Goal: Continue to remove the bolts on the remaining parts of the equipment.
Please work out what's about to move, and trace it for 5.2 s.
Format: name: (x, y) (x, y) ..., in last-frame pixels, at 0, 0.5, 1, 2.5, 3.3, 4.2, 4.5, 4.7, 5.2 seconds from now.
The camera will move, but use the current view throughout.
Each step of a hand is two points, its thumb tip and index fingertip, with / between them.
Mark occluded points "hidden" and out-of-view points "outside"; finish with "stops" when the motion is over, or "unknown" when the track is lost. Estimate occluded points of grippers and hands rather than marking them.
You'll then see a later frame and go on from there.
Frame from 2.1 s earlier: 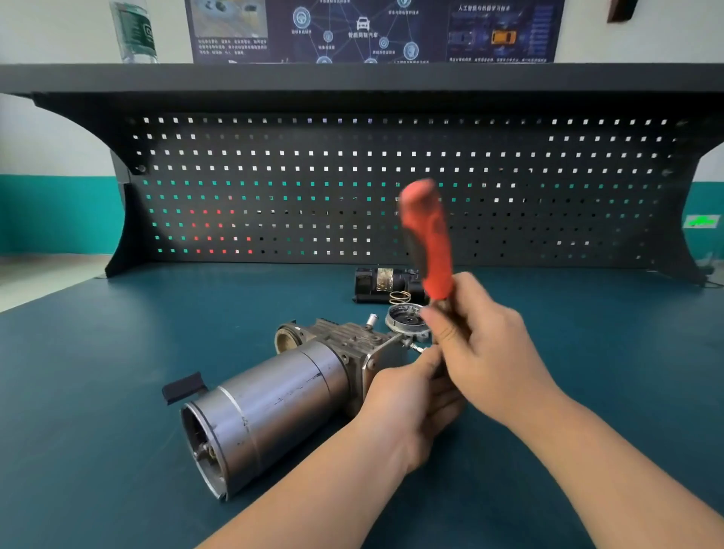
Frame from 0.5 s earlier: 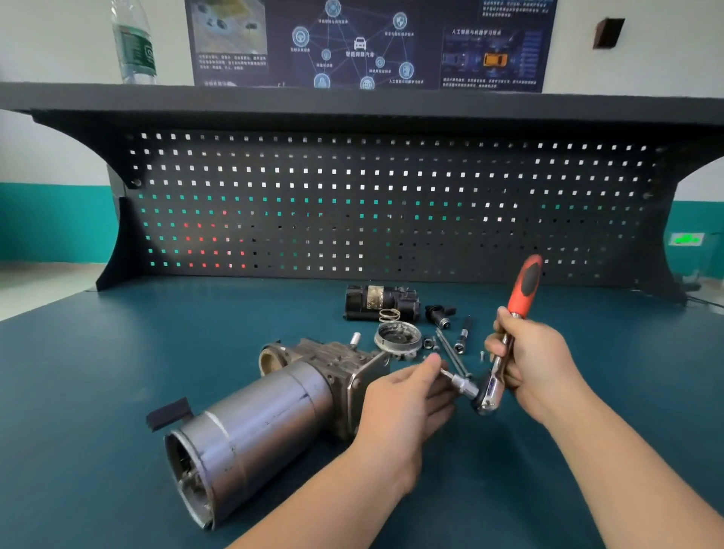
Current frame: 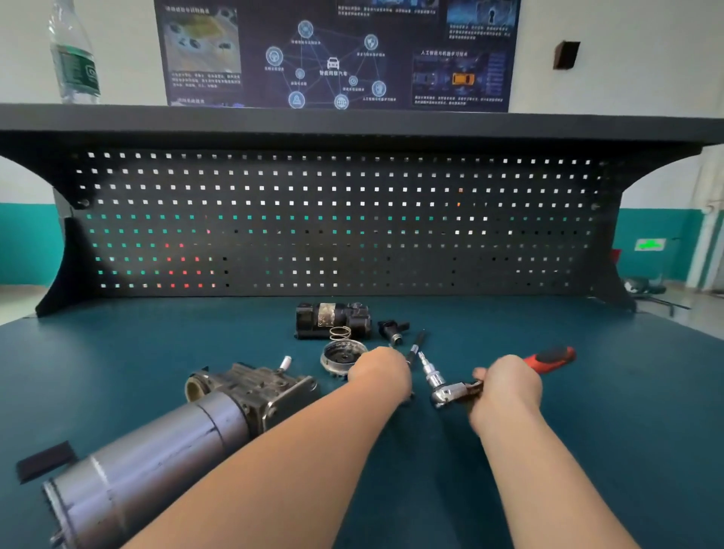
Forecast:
red-handled ratchet wrench: (438, 352) (438, 358) (375, 364) (371, 397) (316, 322) (354, 337) (366, 346) (365, 360) (361, 380)
metal compressor with silver cylindrical motor: (181, 453) (181, 453) (206, 449) (167, 455) stops

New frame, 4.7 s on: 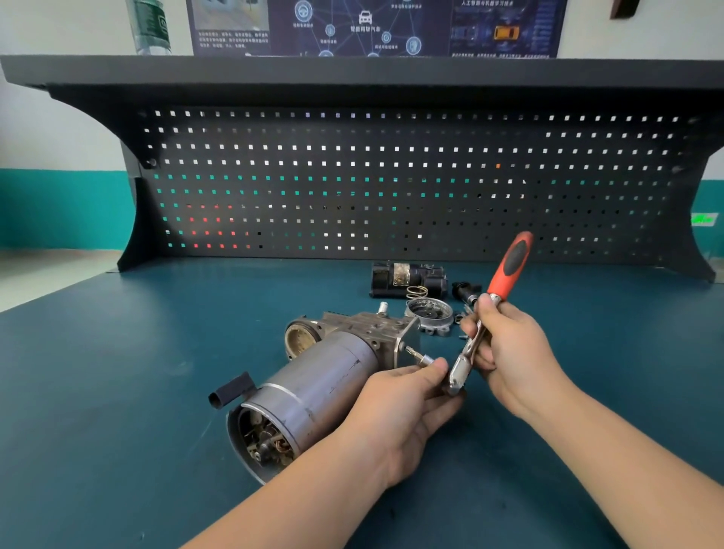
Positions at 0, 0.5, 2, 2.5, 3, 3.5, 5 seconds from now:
red-handled ratchet wrench: (488, 309) (473, 330) (472, 324) (474, 284) (461, 265) (457, 260) (478, 304)
left hand: (449, 365)/(461, 369) (448, 357)/(460, 362) (448, 346)/(462, 348) (450, 348)/(463, 349) (451, 344)/(466, 347) (448, 341)/(464, 347) (455, 350)/(465, 358)
right hand: (480, 296)/(474, 312) (464, 321)/(459, 328) (459, 299)/(456, 314) (464, 274)/(461, 294) (447, 265)/(447, 290) (439, 267)/(441, 287) (466, 288)/(459, 309)

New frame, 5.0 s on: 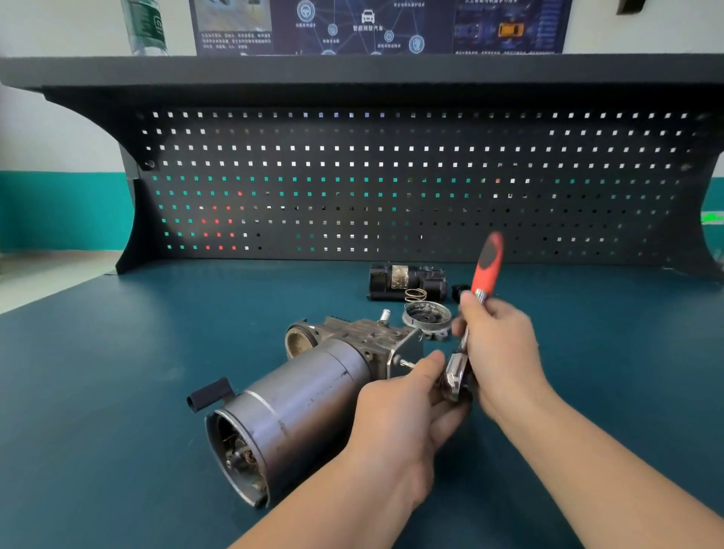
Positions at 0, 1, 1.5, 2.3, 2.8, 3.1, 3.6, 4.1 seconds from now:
red-handled ratchet wrench: (475, 309) (478, 315) (475, 325) (452, 269) (459, 266) (473, 318) (405, 293) (476, 308)
left hand: (450, 358)/(461, 367) (451, 359)/(462, 365) (453, 361)/(464, 366) (447, 354)/(461, 366) (448, 354)/(463, 363) (452, 358)/(464, 363) (437, 348)/(464, 346) (449, 357)/(462, 363)
right hand: (463, 293)/(455, 315) (467, 298)/(463, 312) (464, 307)/(461, 318) (429, 281)/(434, 296) (436, 275)/(437, 295) (464, 300)/(460, 315) (402, 309)/(400, 307) (465, 291)/(459, 308)

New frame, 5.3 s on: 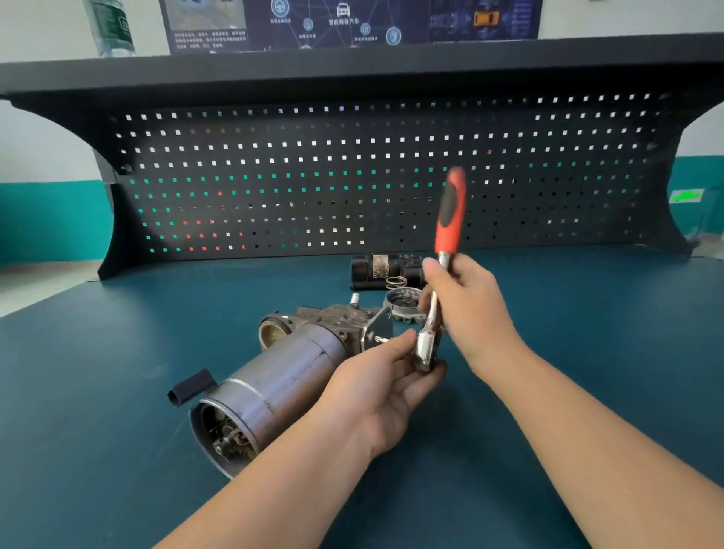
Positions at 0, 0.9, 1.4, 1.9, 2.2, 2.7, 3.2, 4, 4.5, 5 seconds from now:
red-handled ratchet wrench: (442, 266) (440, 302) (442, 274) (396, 260) (449, 317) (450, 262) (448, 269) (446, 272) (369, 272) (445, 292)
left hand: (423, 335)/(435, 341) (420, 337)/(432, 344) (423, 333)/(436, 341) (423, 334)/(438, 342) (426, 337)/(440, 346) (435, 341)/(451, 347) (427, 341)/(436, 348) (422, 339)/(433, 347) (413, 333)/(434, 326) (419, 334)/(431, 338)
right hand: (425, 262)/(426, 279) (431, 286)/(427, 298) (429, 266)/(430, 284) (384, 277)/(399, 293) (436, 296)/(436, 308) (439, 250)/(435, 276) (439, 259)/(430, 283) (438, 260)/(429, 285) (368, 293)/(369, 293) (435, 274)/(429, 290)

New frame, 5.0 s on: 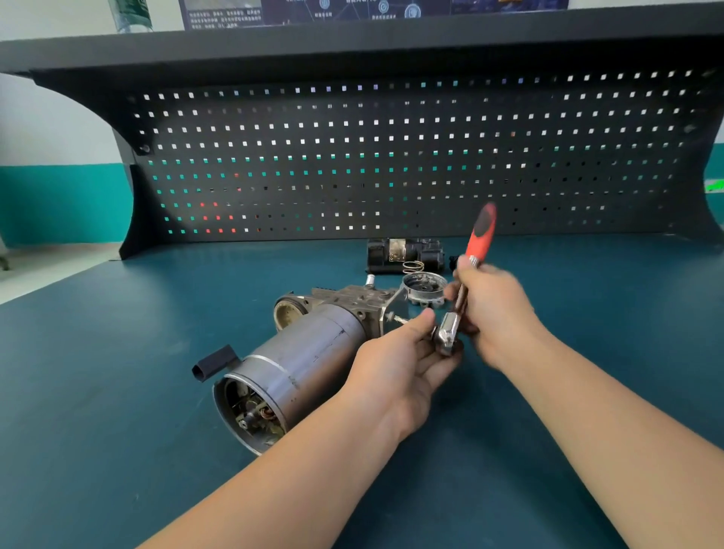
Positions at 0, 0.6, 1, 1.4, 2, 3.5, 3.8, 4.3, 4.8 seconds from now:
red-handled ratchet wrench: (467, 275) (417, 232) (436, 229) (467, 265) (466, 309) (432, 236) (465, 303) (467, 279) (451, 231)
right hand: (457, 257)/(451, 273) (407, 243)/(414, 268) (420, 248)/(425, 266) (458, 251)/(451, 272) (458, 286)/(451, 298) (419, 251)/(429, 271) (458, 275)/(452, 288) (463, 264)/(456, 282) (434, 237)/(430, 264)

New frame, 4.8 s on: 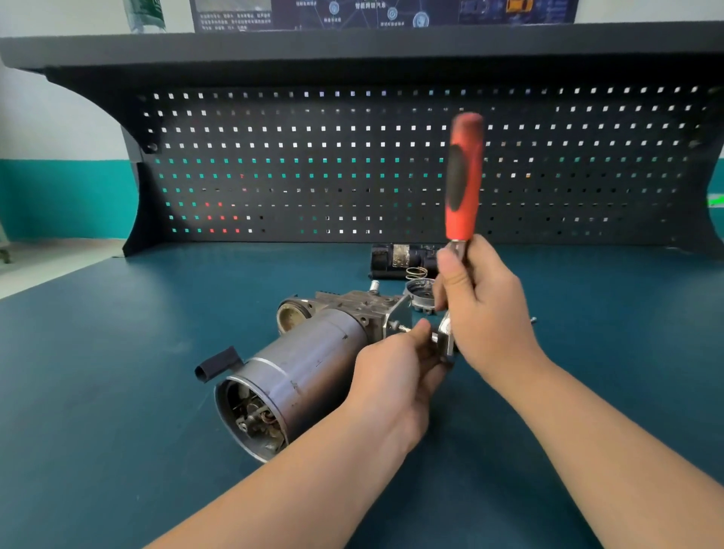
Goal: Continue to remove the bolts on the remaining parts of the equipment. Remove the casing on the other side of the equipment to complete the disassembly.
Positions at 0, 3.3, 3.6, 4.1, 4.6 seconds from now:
red-handled ratchet wrench: (458, 240) (554, 325) (547, 336) (568, 350) (568, 350)
metal compressor with silver cylindrical motor: (312, 361) (330, 360) (350, 359) stops
left hand: (434, 328)/(447, 327) (396, 342)/(341, 310) (386, 382)/(381, 299) (380, 399)/(359, 308) (361, 406)/(345, 305)
right hand: (440, 246)/(436, 272) (533, 307)/(562, 286) (538, 315)/(565, 308) (433, 261)/(447, 267) (366, 390)/(359, 316)

